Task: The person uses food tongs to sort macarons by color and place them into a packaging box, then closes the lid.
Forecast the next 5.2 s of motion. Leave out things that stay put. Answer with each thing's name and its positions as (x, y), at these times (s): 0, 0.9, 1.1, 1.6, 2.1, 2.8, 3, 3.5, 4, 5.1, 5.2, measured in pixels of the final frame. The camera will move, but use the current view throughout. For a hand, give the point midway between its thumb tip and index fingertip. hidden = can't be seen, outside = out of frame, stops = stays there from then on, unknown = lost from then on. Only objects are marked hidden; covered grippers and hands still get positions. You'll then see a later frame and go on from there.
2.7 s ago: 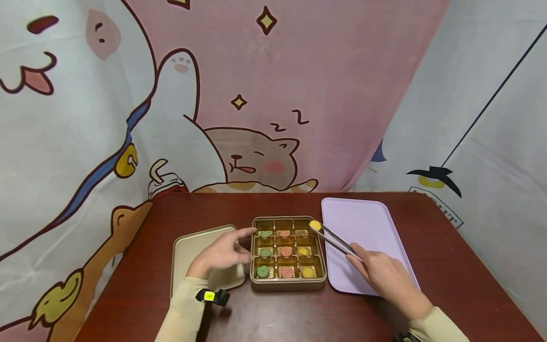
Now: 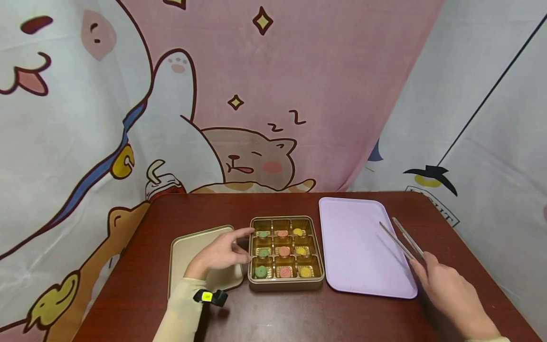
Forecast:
metal food tongs: (419, 258) (441, 274) (442, 274) (443, 274) (443, 274) (439, 273) (439, 273) (439, 273) (435, 267) (443, 279) (443, 279)
left hand: (258, 245) (258, 245) (258, 245) (257, 245) (258, 245) (258, 245) (258, 245) (258, 245) (258, 244) (224, 245) (220, 246)
right hand: (428, 262) (450, 283) (453, 283) (455, 282) (455, 282) (451, 283) (450, 283) (450, 282) (443, 262) (339, 229) (329, 229)

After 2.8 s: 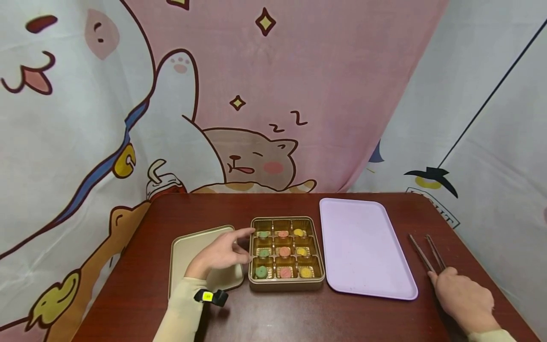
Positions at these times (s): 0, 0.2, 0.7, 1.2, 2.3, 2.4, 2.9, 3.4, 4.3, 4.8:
left hand: (259, 245) (259, 245) (259, 245) (259, 244) (225, 245) (220, 246) (196, 250) (181, 259) (185, 258) (181, 256)
right hand: (451, 284) (450, 284) (450, 284) (443, 264) (340, 230) (329, 230) (286, 229) (260, 234) (254, 237) (253, 238)

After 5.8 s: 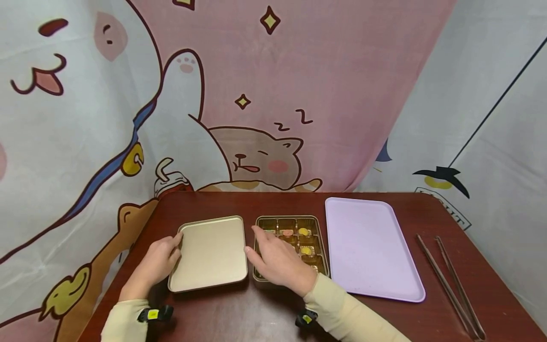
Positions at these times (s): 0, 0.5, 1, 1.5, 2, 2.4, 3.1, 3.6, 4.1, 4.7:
square gold tin lid: (210, 253) (216, 251) (219, 251) (238, 247) (271, 245) (289, 244) (287, 244) (290, 226) (290, 221) (290, 235)
left hand: (186, 242) (191, 235) (194, 235) (213, 231) (246, 227) (263, 225) (260, 226) (261, 229) (265, 221) (266, 224)
right hand: (255, 237) (252, 233) (259, 235) (277, 232) (310, 232) (327, 233) (328, 232) (325, 235) (327, 224) (326, 221)

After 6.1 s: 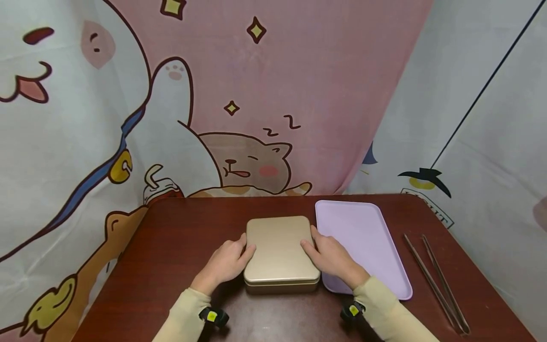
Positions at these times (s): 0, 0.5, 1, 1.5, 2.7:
left hand: (255, 241) (256, 241) (255, 237) (272, 230) (272, 243)
right hand: (314, 233) (314, 235) (315, 231) (298, 228) (294, 245)

